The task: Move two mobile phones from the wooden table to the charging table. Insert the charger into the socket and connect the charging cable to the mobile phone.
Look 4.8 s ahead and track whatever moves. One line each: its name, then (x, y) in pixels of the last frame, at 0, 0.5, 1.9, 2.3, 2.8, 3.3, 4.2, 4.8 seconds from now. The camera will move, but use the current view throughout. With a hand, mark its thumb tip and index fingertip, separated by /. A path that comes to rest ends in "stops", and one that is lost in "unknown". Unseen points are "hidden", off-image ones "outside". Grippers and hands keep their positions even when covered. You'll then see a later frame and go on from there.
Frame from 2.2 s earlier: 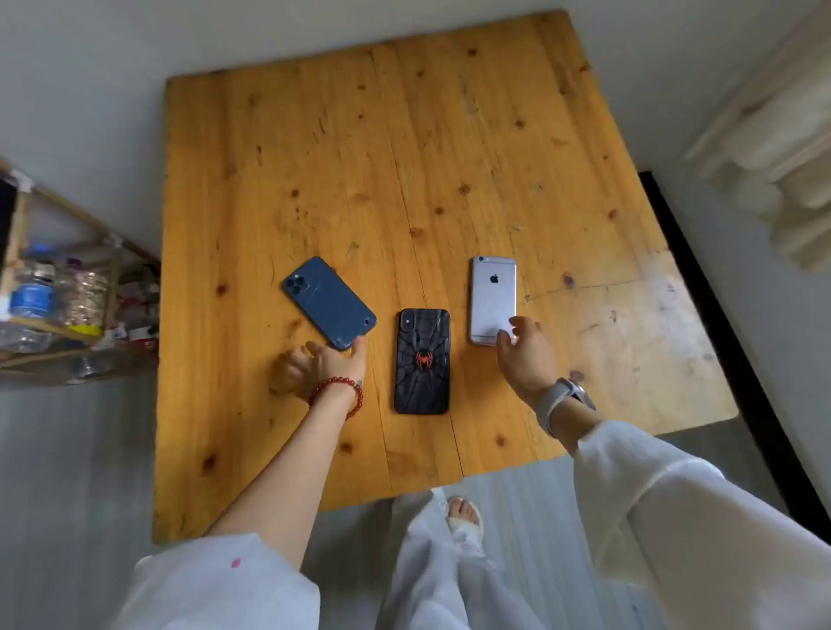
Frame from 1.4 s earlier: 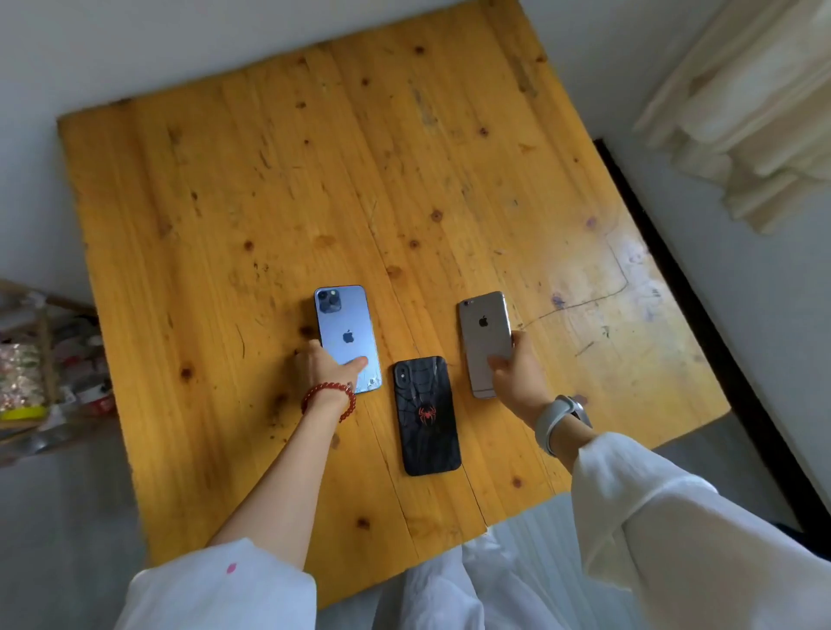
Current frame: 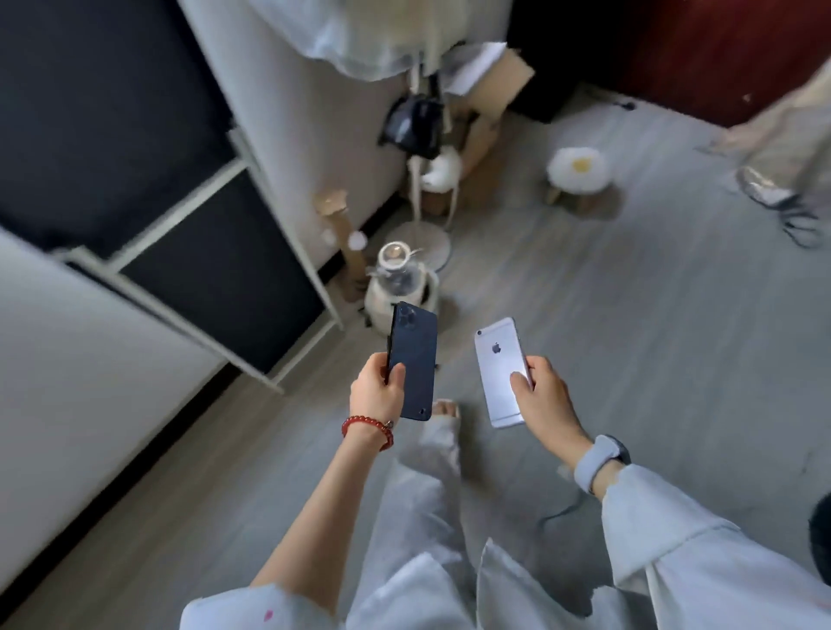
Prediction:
blue smartphone: (412, 361) (588, 161) outside outside outside stops
silver smartphone: (503, 372) (657, 182) outside outside outside outside outside outside
left hand: (397, 364)/(397, 368) (578, 157)/(570, 162) outside outside outside outside outside outside
right hand: (517, 373)/(514, 369) (669, 195)/(667, 198) outside outside outside outside outside outside

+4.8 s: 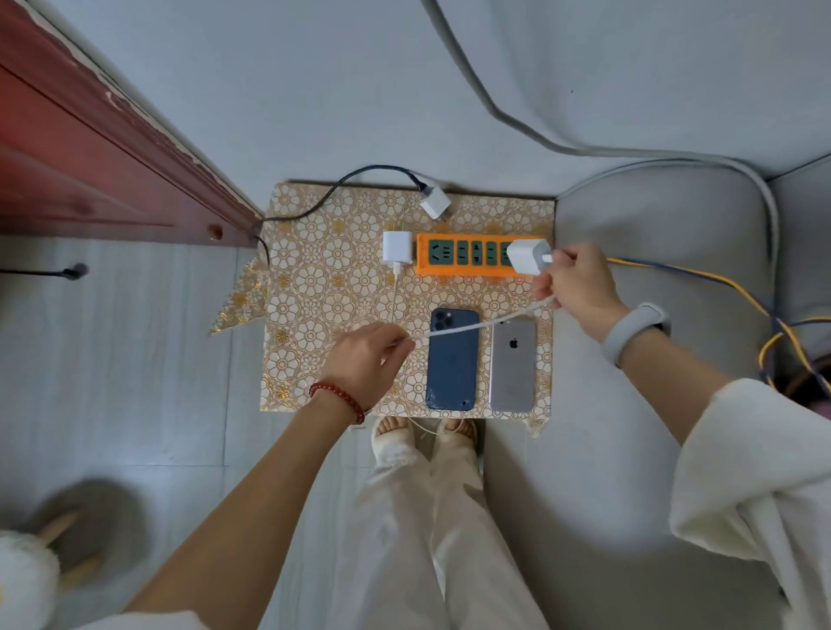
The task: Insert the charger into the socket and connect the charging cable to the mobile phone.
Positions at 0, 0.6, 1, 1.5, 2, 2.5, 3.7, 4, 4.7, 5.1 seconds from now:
white charger with cable: (528, 256) (528, 256) (519, 248) (515, 250) (511, 251) (510, 249) (529, 256) (527, 255) (531, 259) (519, 252)
left hand: (411, 338)/(407, 342) (413, 304)/(411, 307) (401, 312)/(400, 321) (382, 297)/(386, 317) (360, 264)/(368, 276) (378, 272)/(390, 291) (433, 338)/(449, 339) (403, 347)/(415, 340) (402, 360)/(426, 358) (360, 418)/(374, 417)
right hand: (558, 254)/(542, 263) (559, 253)/(550, 259) (543, 227)/(533, 232) (528, 247)/(527, 242) (518, 247)/(519, 245) (520, 247)/(520, 243) (499, 443)/(477, 445) (519, 410)/(510, 424) (503, 482)/(494, 505) (553, 376)/(555, 376)

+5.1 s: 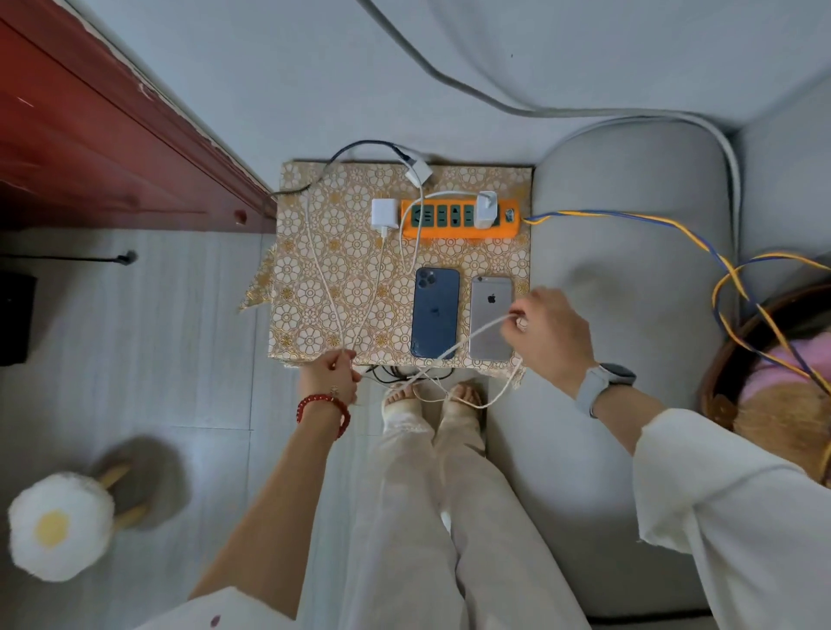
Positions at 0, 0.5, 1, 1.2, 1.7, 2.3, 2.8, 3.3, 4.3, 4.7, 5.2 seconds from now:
silver smartphone: (490, 317) (490, 317) (490, 317) (490, 317) (490, 317) (490, 317) (490, 317) (493, 315) (442, 282) (444, 282) (450, 282)
left hand: (344, 353)/(357, 355) (342, 317)/(356, 310) (440, 356)/(446, 343) (352, 333)/(367, 328) (428, 331)/(432, 337) (456, 344)/(459, 345) (456, 363)/(457, 353) (475, 326)/(477, 317) (423, 285)/(427, 280) (424, 286)/(433, 280) (429, 285)/(437, 281)
right hand: (509, 314)/(514, 315) (477, 325)/(486, 334) (465, 331)/(464, 334) (501, 334)/(511, 347) (477, 328)/(480, 340) (498, 319)/(497, 313) (523, 300)/(526, 297) (515, 317)/(504, 319) (480, 332)/(475, 345) (479, 331)/(471, 342) (484, 331)/(477, 346)

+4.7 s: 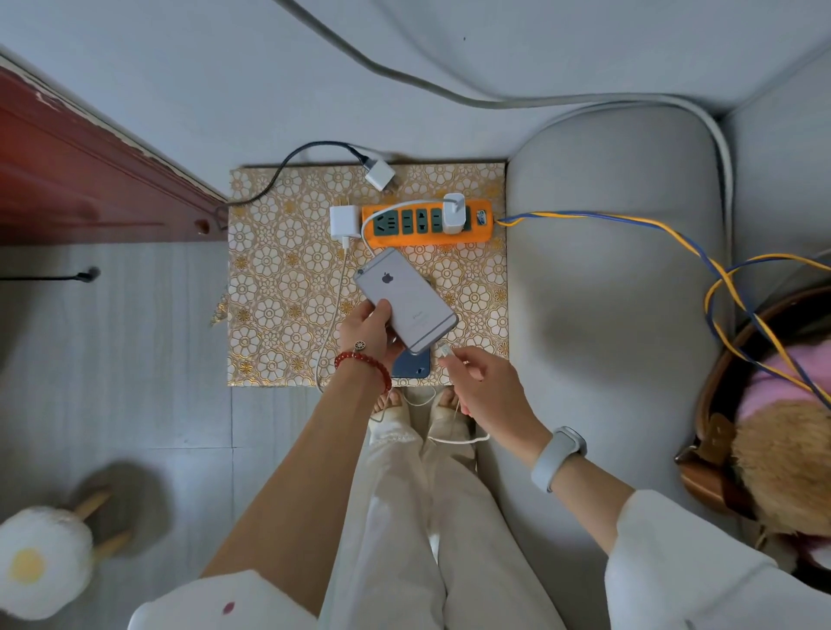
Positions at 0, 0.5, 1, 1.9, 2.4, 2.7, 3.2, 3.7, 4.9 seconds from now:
silver smartphone: (406, 301) (413, 300) (412, 296) (427, 301) (461, 329) (483, 316) (472, 322) stops
white charger with cable: (344, 221) (344, 221) (344, 221) (344, 221) (344, 221) (344, 221) (344, 221) (344, 221) (387, 242)
left hand: (388, 304)/(395, 298) (392, 303)/(402, 297) (392, 299)/(399, 294) (404, 303)/(409, 295) (441, 326)/(443, 315) (464, 321)/(465, 308) (374, 262)/(349, 238) (407, 296)/(416, 289) (358, 251)/(373, 246)
right hand: (448, 355)/(440, 366) (454, 354)/(447, 370) (451, 345)/(442, 355) (459, 363)/(453, 386) (526, 344)/(520, 330) (537, 341)/(531, 322) (489, 283)/(479, 260) (466, 241)/(445, 253) (398, 265)/(381, 206)

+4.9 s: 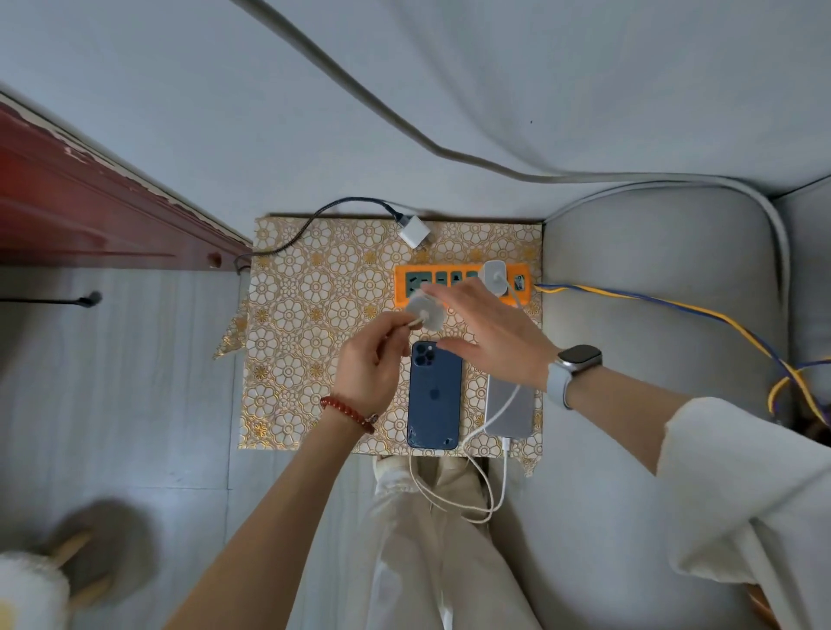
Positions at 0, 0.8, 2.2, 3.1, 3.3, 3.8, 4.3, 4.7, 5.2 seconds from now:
white charger with cable: (425, 310) (469, 270) (458, 277) (457, 299) (457, 299) (459, 285) (459, 291) (458, 282) (460, 278)
left hand: (398, 327)/(414, 321) (341, 300)/(353, 302) (360, 428)/(367, 432) (433, 469)/(455, 474) (338, 393)/(349, 403) (308, 456)/(326, 453) (338, 477)/(344, 492) (335, 435)/(343, 430) (439, 393)/(406, 370)
right hand: (437, 340)/(424, 278) (455, 295)/(463, 250) (497, 352)/(494, 325) (482, 344)/(457, 342) (428, 460)/(396, 463) (545, 397)/(547, 393) (443, 363)/(427, 333) (452, 370)/(461, 380) (505, 361)/(494, 354)

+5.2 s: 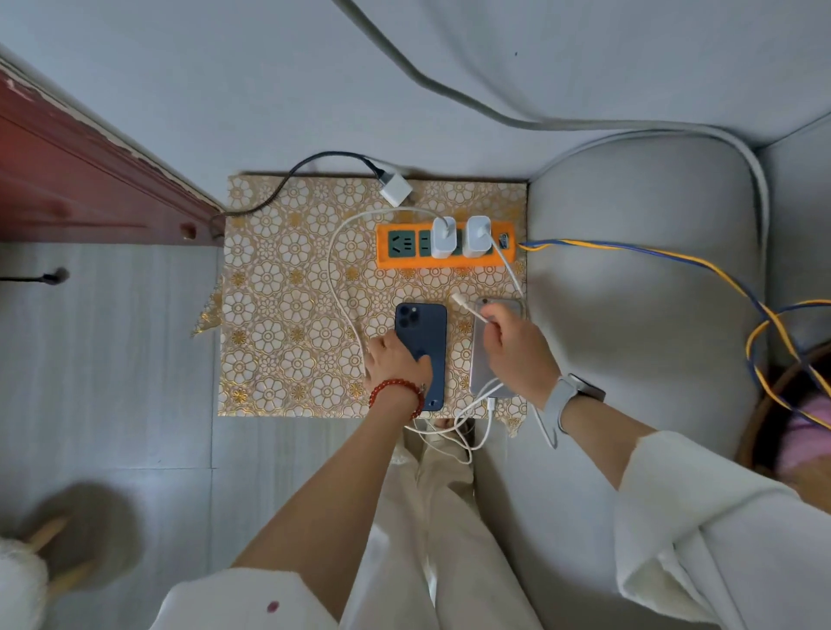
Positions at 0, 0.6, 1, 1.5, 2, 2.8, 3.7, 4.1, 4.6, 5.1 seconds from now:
blue smartphone: (421, 353) (425, 349) (414, 353) (337, 307) (320, 310) (302, 355) (400, 377) (428, 341) (434, 345) (434, 345)
left hand: (424, 355)/(390, 333) (437, 354)/(381, 334) (401, 338)/(401, 338) (318, 305)/(319, 298) (300, 309)/(303, 302) (276, 332)/(291, 333) (380, 367)/(386, 341) (409, 336)/(406, 308) (418, 349)/(400, 323) outside
right hand: (490, 317)/(479, 312) (495, 306)/(491, 306) (478, 325)/(471, 327) (429, 356)/(430, 370) (405, 359)/(414, 379) (346, 495)/(340, 520) (504, 378)/(504, 374) (513, 374)/(506, 371) (499, 392)/(479, 372) outside

